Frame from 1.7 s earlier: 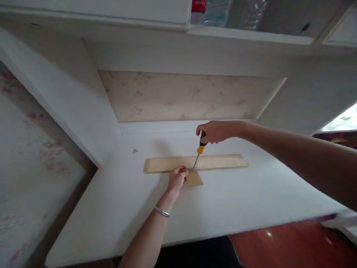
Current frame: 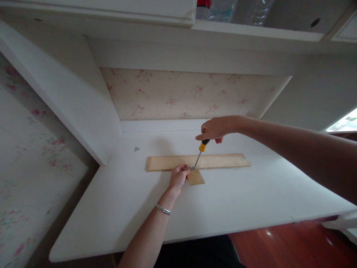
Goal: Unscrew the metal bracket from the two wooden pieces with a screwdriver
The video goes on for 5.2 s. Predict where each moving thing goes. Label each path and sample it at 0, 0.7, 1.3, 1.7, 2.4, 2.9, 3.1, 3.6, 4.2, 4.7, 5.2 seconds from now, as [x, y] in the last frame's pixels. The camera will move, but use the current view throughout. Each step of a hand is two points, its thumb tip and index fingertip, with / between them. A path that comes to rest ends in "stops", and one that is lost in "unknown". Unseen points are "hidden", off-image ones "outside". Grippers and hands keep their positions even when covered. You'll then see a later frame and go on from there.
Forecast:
small square wooden piece: [196, 177] [195, 178] [196, 178] [196, 178] [196, 179] [196, 179] [196, 179] [195, 178] [196, 178] [195, 179] [191, 185]
metal hinge bracket: [191, 168] [192, 169] [192, 169] [192, 169] [192, 170] [192, 169] [192, 169] [192, 169] [192, 170] [194, 171] [195, 177]
left hand: [190, 171]/[190, 166] [190, 171]/[190, 167] [190, 172]/[190, 167] [190, 171]/[190, 167] [190, 172]/[190, 167] [190, 172]/[190, 167] [190, 172]/[190, 167] [190, 172]/[190, 167] [190, 172]/[190, 167] [191, 173]/[192, 170] [191, 177]/[195, 175]

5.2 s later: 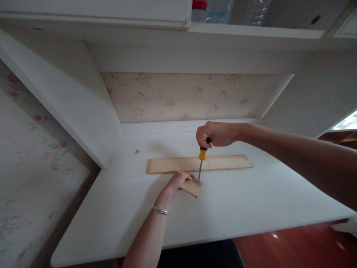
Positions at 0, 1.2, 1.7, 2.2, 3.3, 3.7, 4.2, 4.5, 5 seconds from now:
yellow and black screwdriver: [203, 154] [203, 154] [203, 154] [204, 153] [206, 153] [207, 153] [208, 153] [211, 150] [231, 158]
right hand: [216, 141]/[211, 149] [204, 145]/[204, 144] [206, 149]/[202, 145] [202, 145]/[204, 143] [211, 147]/[205, 144] [213, 149]/[205, 144] [220, 145]/[207, 147] [225, 144]/[213, 146] [243, 161]/[242, 157]

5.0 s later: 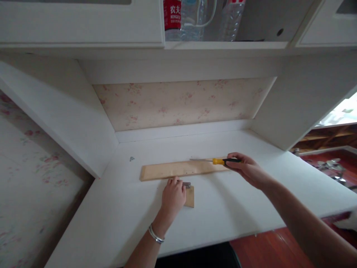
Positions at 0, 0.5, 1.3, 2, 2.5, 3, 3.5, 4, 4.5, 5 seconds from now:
yellow and black screwdriver: [218, 161] [228, 181] [206, 188] [204, 181] [195, 179] [200, 179] [194, 179] [194, 177] [196, 174] [202, 177]
metal hinge bracket: [186, 184] hidden hidden [187, 184] [183, 185] [184, 185] [183, 186] [182, 185] [171, 173] [140, 154]
small metal screw: hidden hidden hidden [145, 164] [128, 160] hidden hidden hidden hidden hidden
left hand: [184, 186]/[185, 186] [189, 188]/[192, 191] [192, 186]/[190, 188] [145, 167]/[145, 165] [127, 161]/[126, 162] [147, 169]/[148, 171] [180, 186]/[178, 186] [182, 186]/[179, 185] [168, 170]/[169, 173] [141, 154]/[137, 158]
right hand: [228, 163]/[228, 160] [238, 191]/[229, 183] [200, 192]/[201, 192] [197, 185]/[199, 187] [189, 184]/[193, 184] [192, 182]/[195, 185] [190, 185]/[193, 186] [188, 185]/[192, 184] [188, 179]/[192, 180] [195, 180]/[198, 183]

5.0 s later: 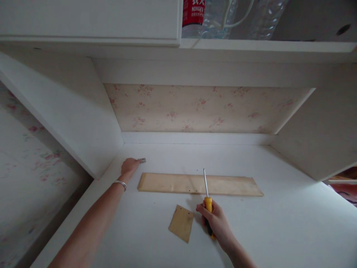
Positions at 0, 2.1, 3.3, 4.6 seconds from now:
yellow and black screwdriver: [208, 203] [212, 203] [211, 203] [166, 169]
long wooden plank: [200, 185] [159, 146] stops
small square wooden piece: [181, 223] [181, 223] [170, 182] [151, 160]
left hand: [143, 160]/[139, 163] [148, 149]/[151, 146] [173, 192]/[175, 191] [111, 247]/[117, 238]
right hand: [198, 205]/[202, 209] [203, 203]/[204, 208] [203, 203]/[203, 208] [166, 173]/[166, 170]

